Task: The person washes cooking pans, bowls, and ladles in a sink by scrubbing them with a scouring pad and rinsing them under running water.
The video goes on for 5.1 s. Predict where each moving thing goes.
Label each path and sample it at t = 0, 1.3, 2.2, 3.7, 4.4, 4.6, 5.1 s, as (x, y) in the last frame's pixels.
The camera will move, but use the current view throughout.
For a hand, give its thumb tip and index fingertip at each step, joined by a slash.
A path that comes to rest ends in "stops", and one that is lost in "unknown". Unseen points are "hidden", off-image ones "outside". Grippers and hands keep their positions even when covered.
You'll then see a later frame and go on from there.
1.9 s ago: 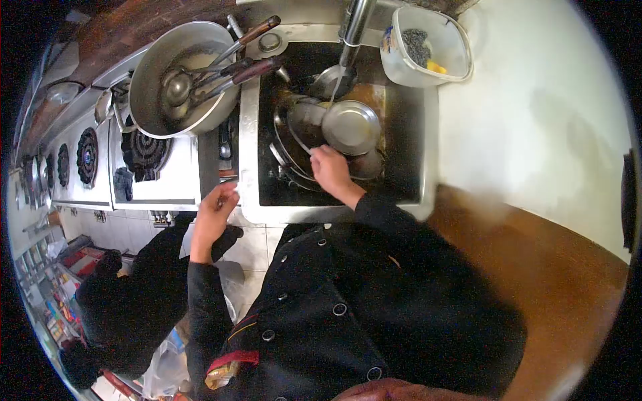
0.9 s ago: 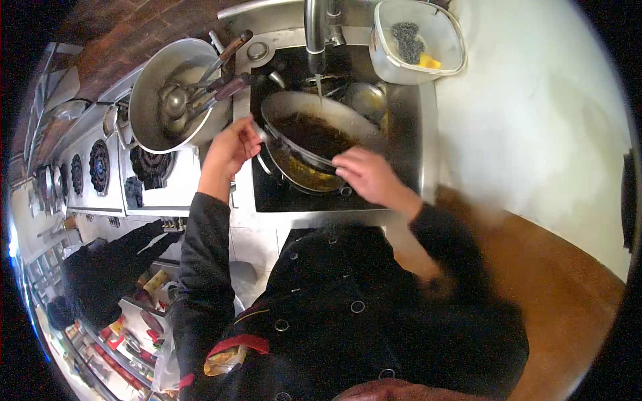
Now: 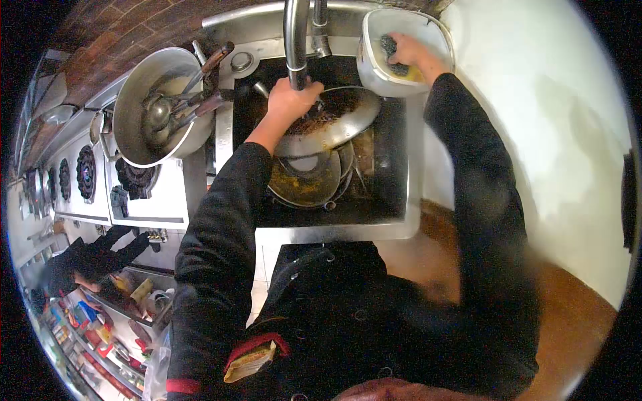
metal wok with burnt residue: (326, 120) (288, 170) (242, 160) (312, 161) (306, 155) stops
steel wool scouring pad: (393, 55) (393, 60) (369, 56) (390, 64) (303, 124) (286, 136) (305, 155)
left hand: (321, 83)/(309, 89) (263, 206)/(258, 220) (207, 181)/(212, 195) (265, 186)/(275, 190) (260, 171)/(271, 181) (266, 169)/(273, 179) (268, 170)/(274, 178)
right hand: (392, 58)/(389, 37) (395, 65)/(386, 49) (321, 123)/(322, 119) (385, 62)/(384, 49) (305, 118)/(310, 103) (285, 140)/(292, 126) (302, 154)/(302, 145)

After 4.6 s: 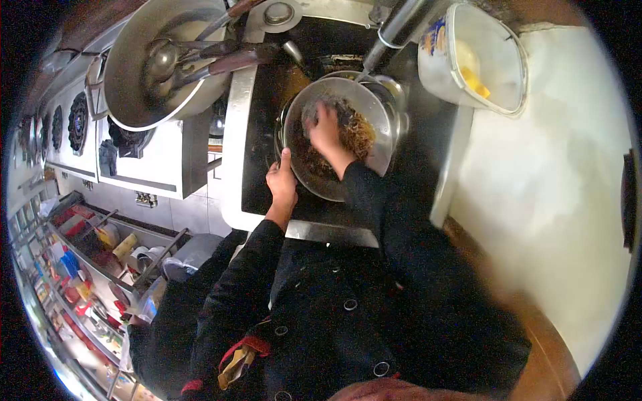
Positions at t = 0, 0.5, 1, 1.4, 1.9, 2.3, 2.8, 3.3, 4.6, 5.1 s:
steel wool scouring pad: (316, 113) (333, 139) (300, 125) (303, 123) (339, 110) (299, 134) (326, 121) (295, 142) (325, 168) (334, 125)
right hand: (311, 117)/(323, 101) (327, 135)/(328, 125) (299, 136)/(302, 127) (301, 128)/(306, 120) (328, 108)/(336, 101) (300, 143)/(301, 132) (322, 132)/(324, 123) (298, 146)/(299, 141) (330, 172)/(326, 161) (331, 133)/(334, 126)

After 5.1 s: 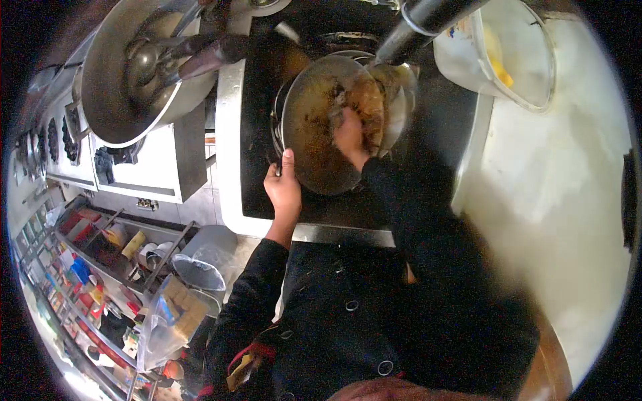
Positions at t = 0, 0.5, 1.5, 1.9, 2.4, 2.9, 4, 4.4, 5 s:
metal wok with burnt residue: (333, 124) (330, 124) (330, 126) (331, 124) (331, 122) (330, 128) (331, 137) (338, 140) (332, 137)
steel wool scouring pad: (339, 113) (310, 134) (344, 85) (302, 91) (342, 56) (319, 133) (348, 167) (348, 179) (344, 148)
left hand: (286, 154)/(288, 167) (283, 152)/(289, 166) (286, 152)/(291, 170) (285, 153)/(284, 163) (286, 151)/(280, 163) (283, 153)/(285, 166) (280, 158)/(291, 175) (290, 164)/(298, 179) (291, 163)/(295, 183)
right hand: (336, 121)/(339, 114) (315, 135)/(318, 127) (329, 89)/(335, 83) (307, 90)/(319, 78) (329, 54)/(343, 57) (326, 137)/(326, 123) (338, 179)/(331, 169) (341, 175)/(346, 171) (340, 155)/(344, 152)

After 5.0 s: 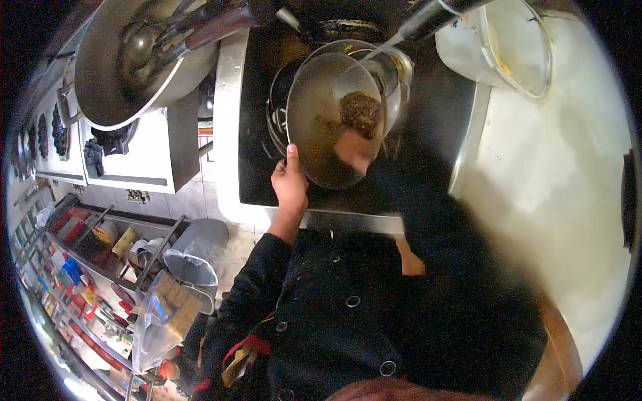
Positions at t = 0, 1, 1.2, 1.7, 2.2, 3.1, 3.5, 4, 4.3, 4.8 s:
steel wool scouring pad: (341, 135) (322, 139) (331, 112) (319, 111) (310, 126) (345, 104) (374, 135) (353, 156) (352, 138) (333, 131)
right hand: (337, 142)/(341, 139) (321, 142)/(326, 136) (331, 115)/(334, 114) (320, 114)/(326, 112) (316, 122)/(320, 120) (330, 119)/(330, 117) (372, 142)/(373, 136) (360, 147)/(361, 143) (355, 146)/(351, 137) (316, 120)/(318, 103)

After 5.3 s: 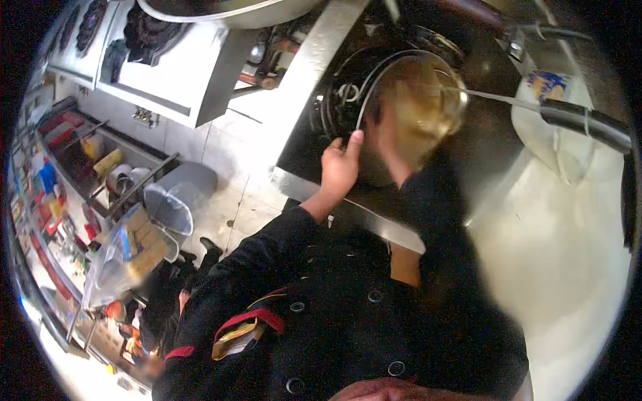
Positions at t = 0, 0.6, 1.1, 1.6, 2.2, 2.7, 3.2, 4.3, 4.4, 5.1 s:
metal wok with burnt residue: (406, 118) (402, 125) (402, 126) (403, 126) (386, 121) (425, 148) hidden (421, 160) (413, 152) (480, 169)
steel wool scouring pad: (375, 112) (385, 148) (418, 94) (417, 82) hidden hidden hidden (389, 83) (394, 114) (539, 168)
left hand: (360, 134)/(348, 148) (357, 135)/(350, 154) (360, 133)/(354, 151) (357, 132)/(356, 152) (352, 135)/(348, 147) (393, 147)/(379, 144) (459, 224)/(457, 215) (389, 207)/(388, 201) (386, 202)/(386, 197) (451, 151)/(455, 146)
right hand: (367, 114)/(382, 99) (394, 155)/(395, 142) (418, 101)/(420, 97) (409, 84)/(425, 82) (368, 119)/(382, 99) (446, 64)/(467, 45) (489, 144)/(489, 122) (392, 88)/(395, 81) (398, 123)/(404, 101) (535, 175)/(547, 164)

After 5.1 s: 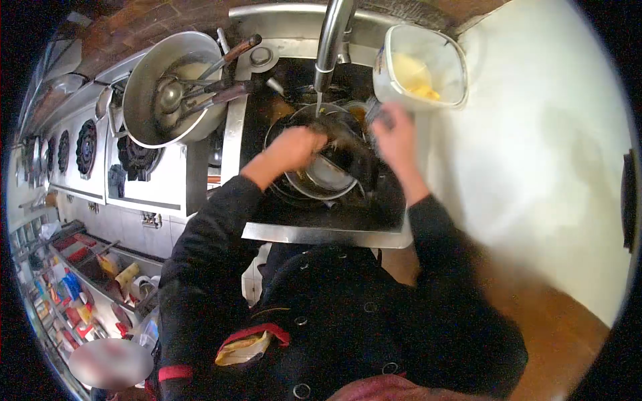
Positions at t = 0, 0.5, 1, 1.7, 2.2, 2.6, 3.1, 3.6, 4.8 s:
metal wok with burnt residue: (343, 150) (334, 124) (317, 146) (303, 153) (304, 148) (300, 150) (298, 147) (300, 154) (334, 131)
steel wool scouring pad: (379, 115) (401, 67) (342, 100) (302, 133) (288, 141) (304, 128) (321, 179) (322, 194) (434, 49)
left hand: (313, 152)/(313, 148) (346, 104)/(326, 105) (268, 127)/(268, 140) (267, 161)/(272, 169) (275, 157)/(274, 169) (273, 158)/(272, 175) (274, 156)/(271, 172) (273, 160)/(272, 174) (342, 90)/(320, 95)
right hand: (379, 122)/(385, 107) (405, 81)/(401, 66) (340, 105)/(351, 95) (297, 138)/(307, 128) (281, 150)/(287, 135) (304, 134)/(303, 119) (322, 183)/(319, 169) (326, 194)/(322, 180) (440, 59)/(453, 42)

